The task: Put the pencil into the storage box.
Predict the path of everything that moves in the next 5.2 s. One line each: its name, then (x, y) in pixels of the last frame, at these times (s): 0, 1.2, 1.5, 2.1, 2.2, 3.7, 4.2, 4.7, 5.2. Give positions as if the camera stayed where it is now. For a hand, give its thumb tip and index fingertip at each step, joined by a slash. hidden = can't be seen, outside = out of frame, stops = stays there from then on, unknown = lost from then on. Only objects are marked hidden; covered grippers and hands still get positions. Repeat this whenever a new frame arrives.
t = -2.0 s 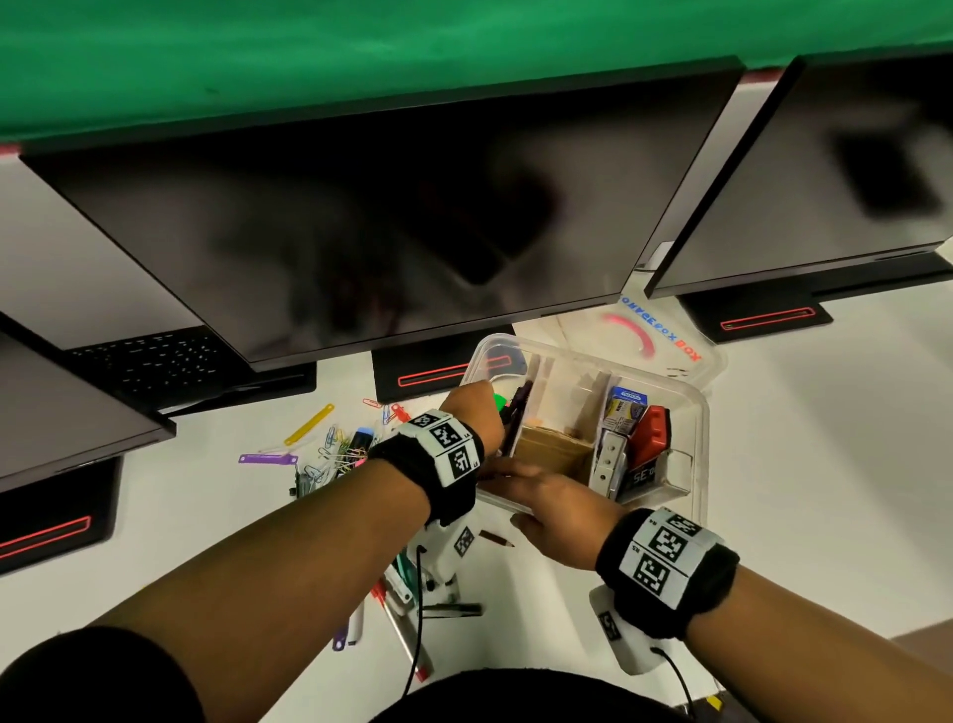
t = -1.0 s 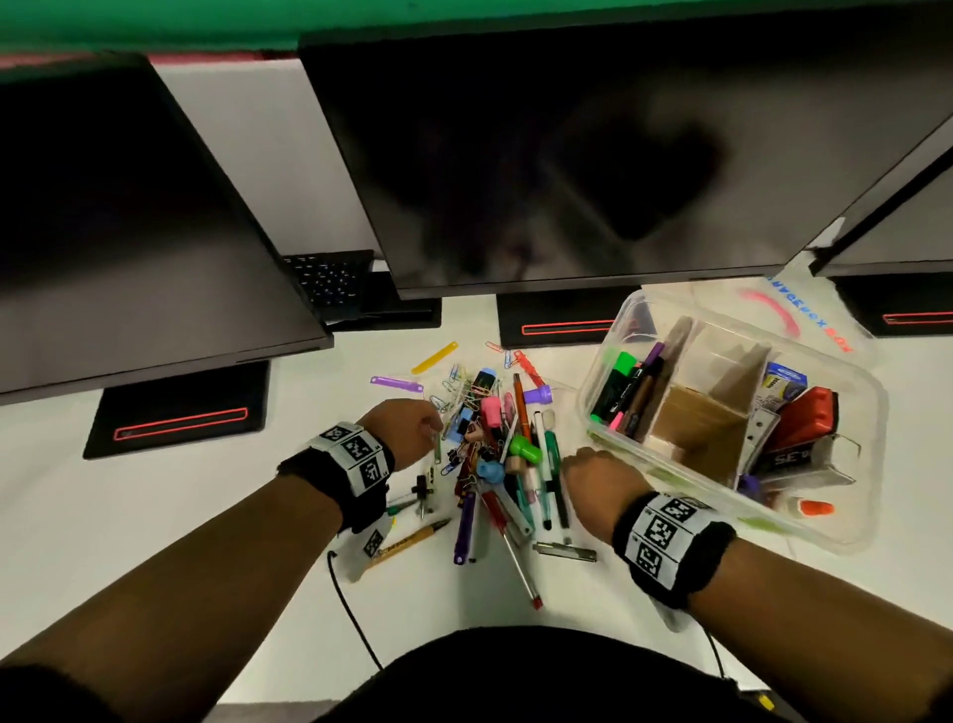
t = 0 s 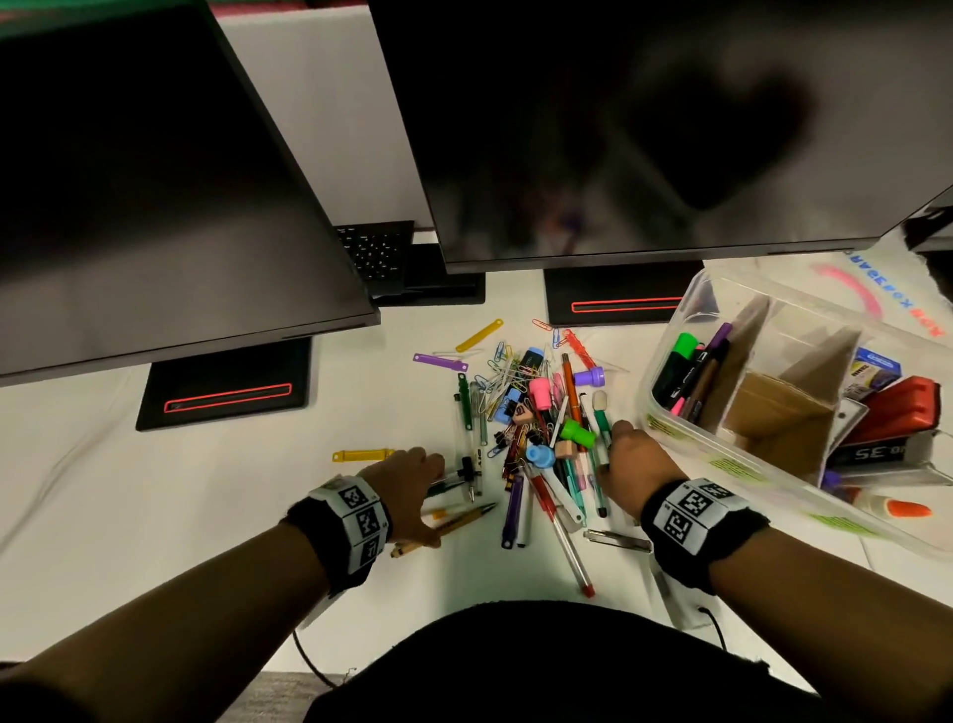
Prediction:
bunch of yellow and black pens: (444, 525) (455, 460) (460, 413) (471, 395) (474, 397) (717, 315) (692, 368) stops
bunch of green and white pens: (600, 447) (597, 441) (606, 441) (648, 362) (708, 320) hidden (673, 364) stops
left hand: (444, 538)/(436, 474) (449, 458)/(446, 447) (466, 418)/(449, 412) (469, 424)/(452, 409) (470, 425)/(453, 412) (731, 346)/(717, 353) (696, 334)/(707, 317) (563, 360)/(573, 358) (516, 487)/(503, 485)
right hand: (605, 462)/(613, 438) (594, 466)/(610, 457) (603, 455)/(618, 463) (622, 381)/(618, 378) (672, 344)/(663, 355) (726, 431)/(692, 412) (725, 433)/(701, 418) (669, 426)/(656, 425) (586, 571)/(556, 559)

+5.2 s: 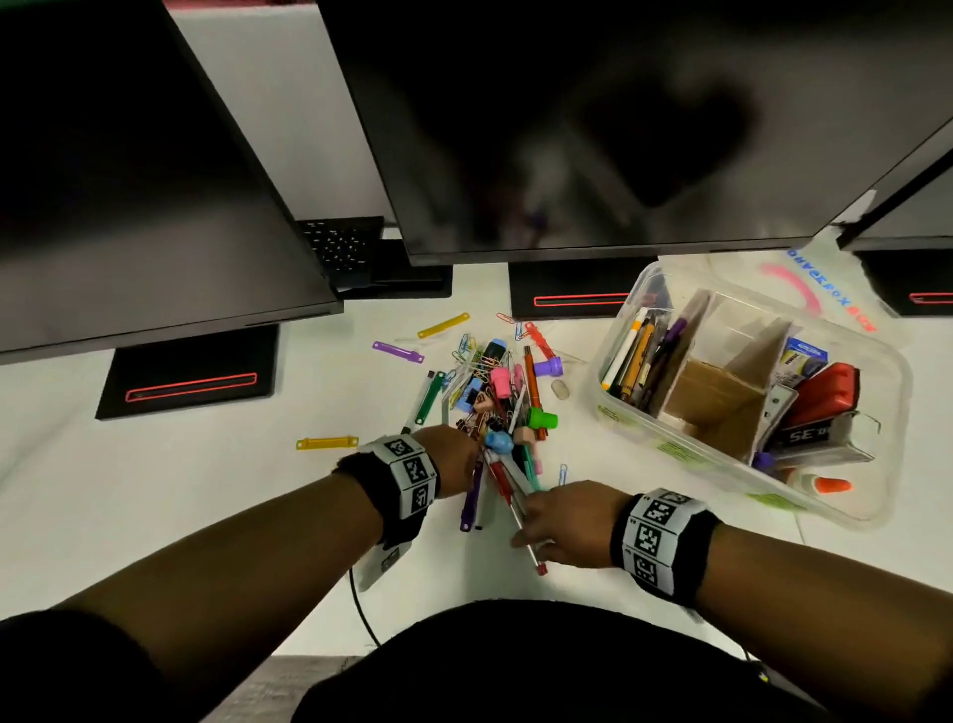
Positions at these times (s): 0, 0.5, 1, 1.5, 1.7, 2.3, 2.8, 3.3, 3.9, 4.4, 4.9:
red-capped pen: (517, 514) (536, 503) (557, 407) (535, 395) (537, 409) (552, 411) (559, 421) (575, 428) (536, 406) (466, 497) (502, 480)
bunch of teal and black pens: hidden hidden (531, 445) (531, 445) (531, 445) (536, 464) (531, 471) (547, 463) (419, 343) (419, 373) (453, 348)
left hand: (474, 470)/(463, 470) (437, 412)/(424, 397) (416, 423)/(405, 409) (454, 417)/(438, 408) (449, 406)/(442, 405) (507, 468)/(533, 455) (481, 501)/(500, 480) (531, 457)/(552, 443) (424, 353)/(418, 354) (421, 391)/(412, 393) (453, 376)/(440, 365)
right hand: (538, 548)/(512, 539) (562, 492)/(547, 477) (558, 423)/(562, 423) (536, 412)/(547, 411) (538, 435)/(549, 436) (558, 431)/(559, 433) (559, 453)/(570, 446) (573, 448)/(585, 452) (536, 427)/(539, 427) (476, 487)/(462, 491) (515, 483)/(505, 465)

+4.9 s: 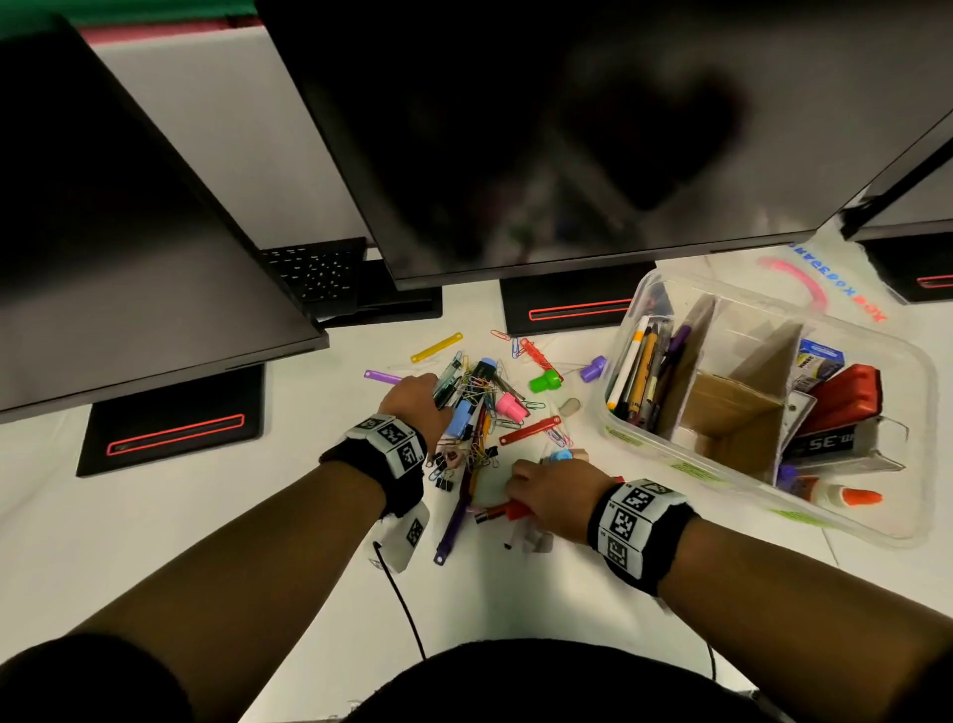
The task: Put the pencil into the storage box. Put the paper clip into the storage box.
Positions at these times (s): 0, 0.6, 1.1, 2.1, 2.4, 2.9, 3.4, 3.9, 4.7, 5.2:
red-capped pen: (511, 510) (517, 438) (523, 413) (638, 363) (632, 382) hidden hidden hidden hidden hidden
bunch of teal and black pens: (448, 379) (470, 396) (450, 396) (555, 283) (639, 308) (673, 326) (662, 341) (642, 349) stops
black highlighter with blue cap: (474, 394) (489, 392) (467, 417) (590, 316) (653, 332) (648, 379) (653, 361) stops
bunch of red and orange pencils: (471, 474) (471, 474) (471, 474) (471, 474) (471, 474) (471, 474) (471, 474) (471, 474) (473, 478) (496, 459)
left hand: (451, 403)/(436, 391) (473, 417)/(460, 416) (447, 417)/(423, 422) (574, 297)/(546, 306) (643, 319)/(615, 316) (670, 358)/(641, 326) (660, 356)/(671, 311) (491, 368)/(508, 366) (449, 513)/(437, 482) (415, 505)/(409, 489)
right hand: (524, 513)/(512, 494) (511, 457)/(504, 435) (516, 422)/(520, 413) (655, 326)/(652, 335) (681, 382)/(660, 365) (678, 453)/(659, 409) (668, 466)/(659, 405) (590, 449)/(581, 455) (511, 453)/(493, 440) (540, 446)/(528, 432)

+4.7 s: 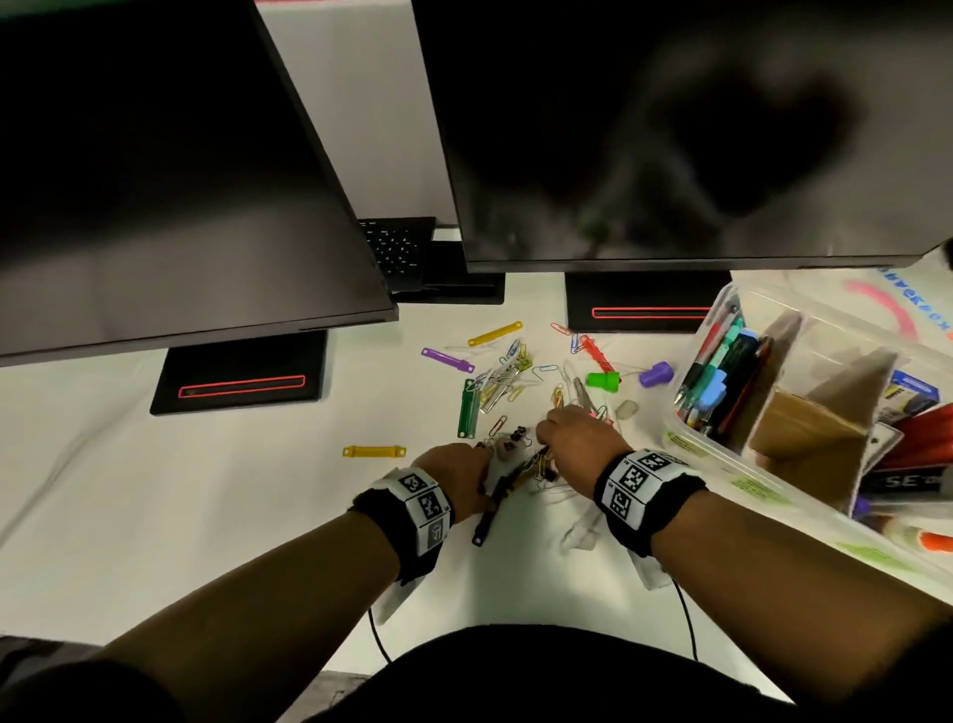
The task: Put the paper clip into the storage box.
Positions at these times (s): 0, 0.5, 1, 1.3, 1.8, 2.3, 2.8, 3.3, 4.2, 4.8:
bunch of red and orange pencils: (524, 467) (547, 451) (556, 451) (548, 436) (559, 447) (631, 399) (741, 356) (727, 367) (718, 382) (718, 382)
yellow paper fastener: (374, 450) (374, 450) (393, 453) (399, 455) (489, 450) hidden hidden hidden (504, 438) (504, 438)
metal nail clipper: (673, 519) (673, 519) (673, 519) (673, 519) (673, 519) (673, 519) (673, 519) (673, 519) (662, 519) (623, 507)
left hand: (493, 498)/(483, 466) (461, 485)/(454, 469) (397, 459)/(398, 436) (383, 459)/(378, 439) (471, 456)/(475, 446) (499, 438)/(508, 432) (528, 451)/(523, 443) (518, 454)/(527, 445) (620, 504)/(603, 466) (556, 490)/(559, 468)
right hand: (561, 448)/(543, 433) (593, 445)/(580, 430) (596, 444)/(585, 438) (584, 440)/(579, 431) (606, 456)/(597, 446) (671, 413)/(659, 415) (766, 380)/(758, 375) (718, 391)/(706, 379) (668, 516)/(675, 478) (658, 488)/(642, 466)

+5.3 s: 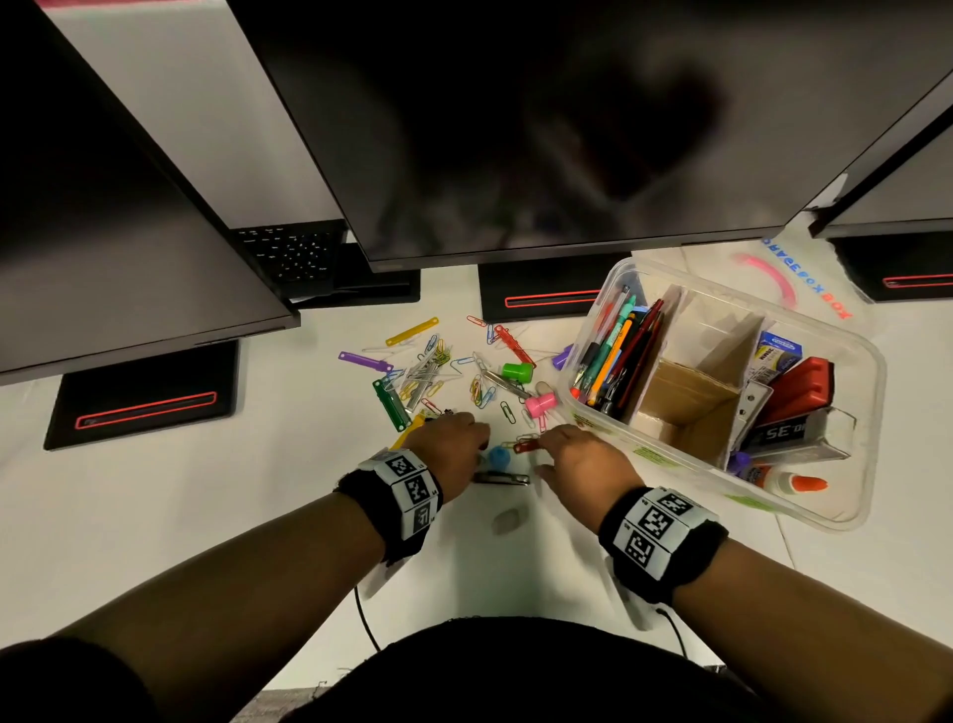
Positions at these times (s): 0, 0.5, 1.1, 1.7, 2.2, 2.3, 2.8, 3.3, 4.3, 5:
pink stamp: (541, 404) (541, 404) (551, 398) hidden hidden hidden hidden hidden (694, 420) (694, 420)
green stamp: (517, 373) (517, 373) (517, 373) (517, 373) (517, 373) (517, 373) (517, 373) (517, 373) (521, 375) (500, 437)
red paper fastener: (527, 444) hidden hidden hidden (564, 460) stops
left hand: (481, 452)/(485, 438) (515, 461)/(526, 442) (412, 394)/(417, 407) (423, 441)/(424, 433) (531, 368)/(549, 356) (592, 369)/(608, 355) (713, 384)/(701, 362) (513, 378)/(526, 379) (481, 539)/(511, 527) (424, 447)/(452, 436)
right hand: (541, 460)/(537, 438) (548, 456)/(535, 441) (540, 436)/(542, 428) (482, 424)/(466, 408) (658, 406)/(643, 391) (658, 416)/(645, 392) (705, 397)/(700, 392) (591, 388)/(585, 394) (525, 402)/(505, 371) (509, 452)/(482, 433)

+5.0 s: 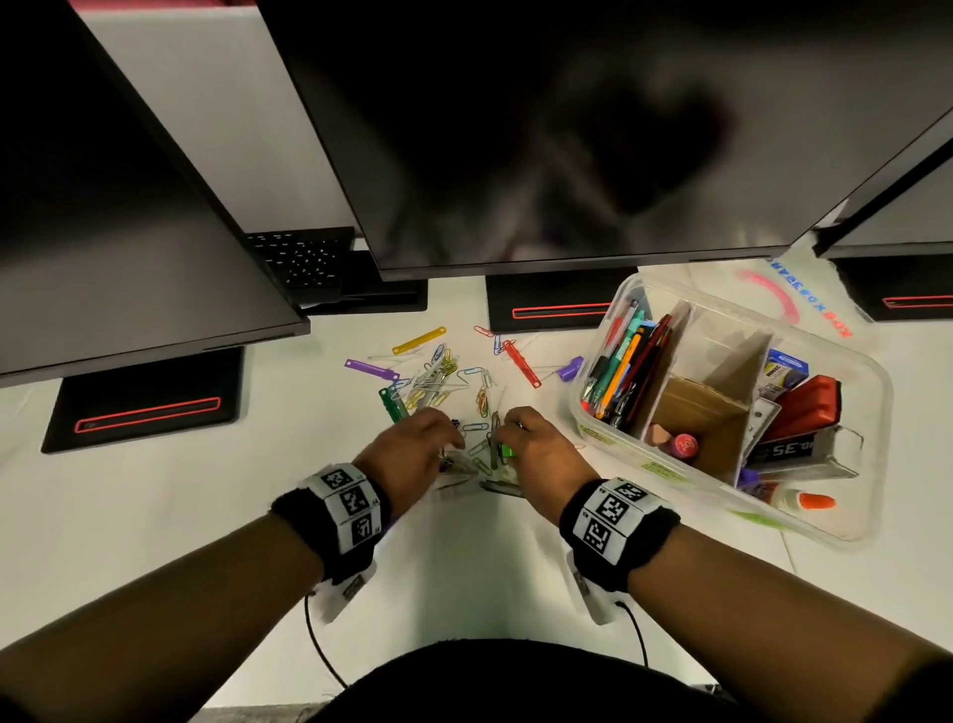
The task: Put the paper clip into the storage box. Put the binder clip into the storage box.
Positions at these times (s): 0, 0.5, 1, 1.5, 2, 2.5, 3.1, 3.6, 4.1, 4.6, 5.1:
purple paper fastener: (402, 513) (402, 513) (402, 513) (402, 513) (402, 513) (402, 513) (402, 513) (402, 513) (423, 500) (452, 458) hidden
green stamp: (508, 449) hidden hidden hidden (645, 372) (753, 420) hidden hidden hidden hidden hidden
purple stamp: (570, 368) (570, 368) (574, 368) (596, 364) (627, 358) hidden hidden hidden hidden hidden hidden
red paper fastener: (578, 474) (578, 474) (578, 474) (578, 474) (578, 474) (578, 474) (578, 474) (546, 488) (518, 465) hidden hidden
left hand: (432, 458)/(460, 446) (514, 456)/(518, 453) (514, 474)/(517, 463) (509, 423)/(521, 418) (531, 375)/(547, 370) (727, 379)/(736, 361) (579, 352)/(610, 345) (407, 494)/(392, 466) (419, 505)/(414, 490) (446, 457)/(449, 456) (468, 501)/(464, 462)
right hand: (517, 463)/(489, 444) (553, 459)/(542, 437) (569, 410)/(580, 396) (580, 399)/(571, 378) (623, 363)/(619, 331) (736, 429)/(721, 394) (696, 389)/(685, 384) (544, 494)/(546, 445) (526, 477)/(519, 469) (575, 429)/(573, 432) (516, 487)/(516, 442)

